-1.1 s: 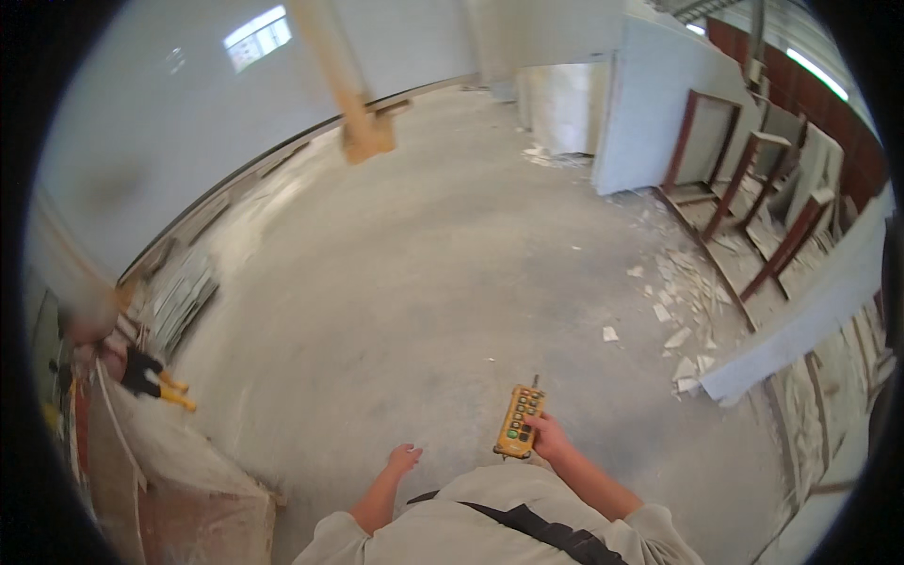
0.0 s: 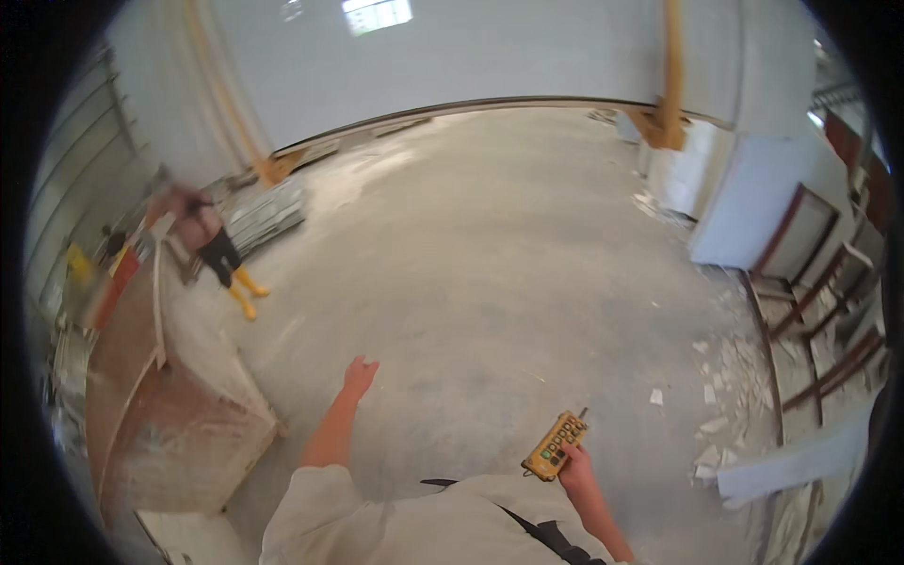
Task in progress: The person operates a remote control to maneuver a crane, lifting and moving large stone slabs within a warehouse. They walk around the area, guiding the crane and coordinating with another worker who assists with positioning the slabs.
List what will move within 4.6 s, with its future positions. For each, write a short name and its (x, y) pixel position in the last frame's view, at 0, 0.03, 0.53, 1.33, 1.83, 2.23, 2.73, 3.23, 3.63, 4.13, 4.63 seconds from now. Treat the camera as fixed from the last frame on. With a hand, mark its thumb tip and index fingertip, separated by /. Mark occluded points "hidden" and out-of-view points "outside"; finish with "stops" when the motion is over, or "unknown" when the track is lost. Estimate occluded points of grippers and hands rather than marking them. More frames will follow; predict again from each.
yellow crane remote control: (555, 445) (555, 445) (554, 445) (546, 448) (545, 446) (541, 444) (523, 436) (530, 443) (540, 448) (560, 454) (581, 456)
bundle of large grey stone slabs in a wooden frame: (445, 49) (445, 49) (445, 49) (445, 49) (445, 49) (445, 49) (445, 49) (604, 33) (656, 42) (630, 25) (560, 42)
left hand: (374, 366)/(360, 360) (372, 360)/(358, 353) (316, 290)/(294, 287) (284, 243)/(265, 241) (276, 247)/(257, 243) (259, 237)/(262, 218) (260, 184)/(270, 171) (308, 158)/(290, 164) (383, 140)/(356, 146) (490, 136)/(464, 127) (497, 119)/(469, 101)
right hand: (562, 445)/(561, 436) (565, 445)/(563, 435) (564, 445)/(561, 432) (553, 447)/(550, 440) (552, 444)/(548, 437) (547, 441)/(545, 434) (529, 433)/(528, 426) (535, 440)/(535, 432) (546, 446)/(546, 437) (565, 454)/(566, 446) (588, 457)/(590, 449)

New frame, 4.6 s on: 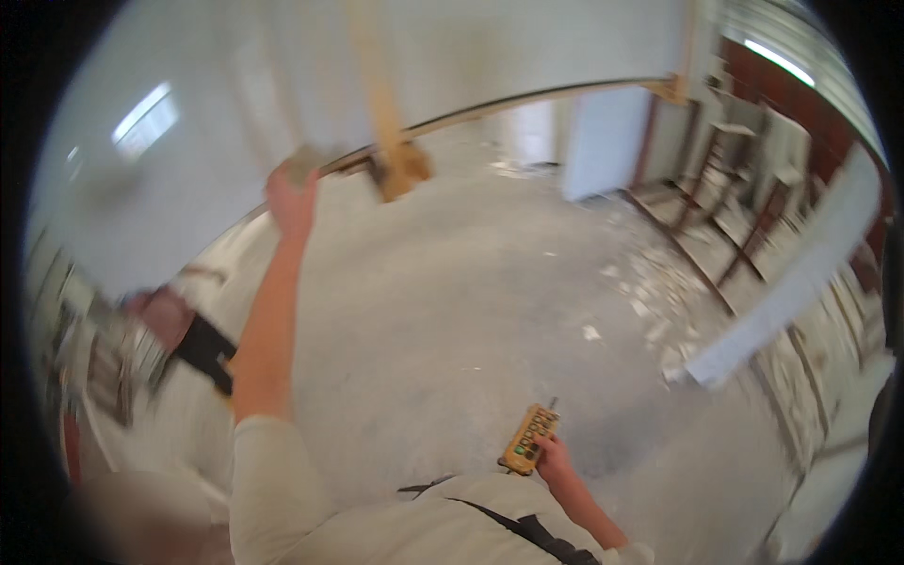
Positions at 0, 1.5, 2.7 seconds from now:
bundle of large grey stone slabs in a wooden frame: (346, 78) (473, 71) (365, 65)
left hand: (316, 172)/(286, 163) (173, 287)/(174, 280) (147, 265)/(131, 284)
right hand: (535, 438)/(534, 429) (517, 438)/(514, 430) (532, 439)/(525, 429)

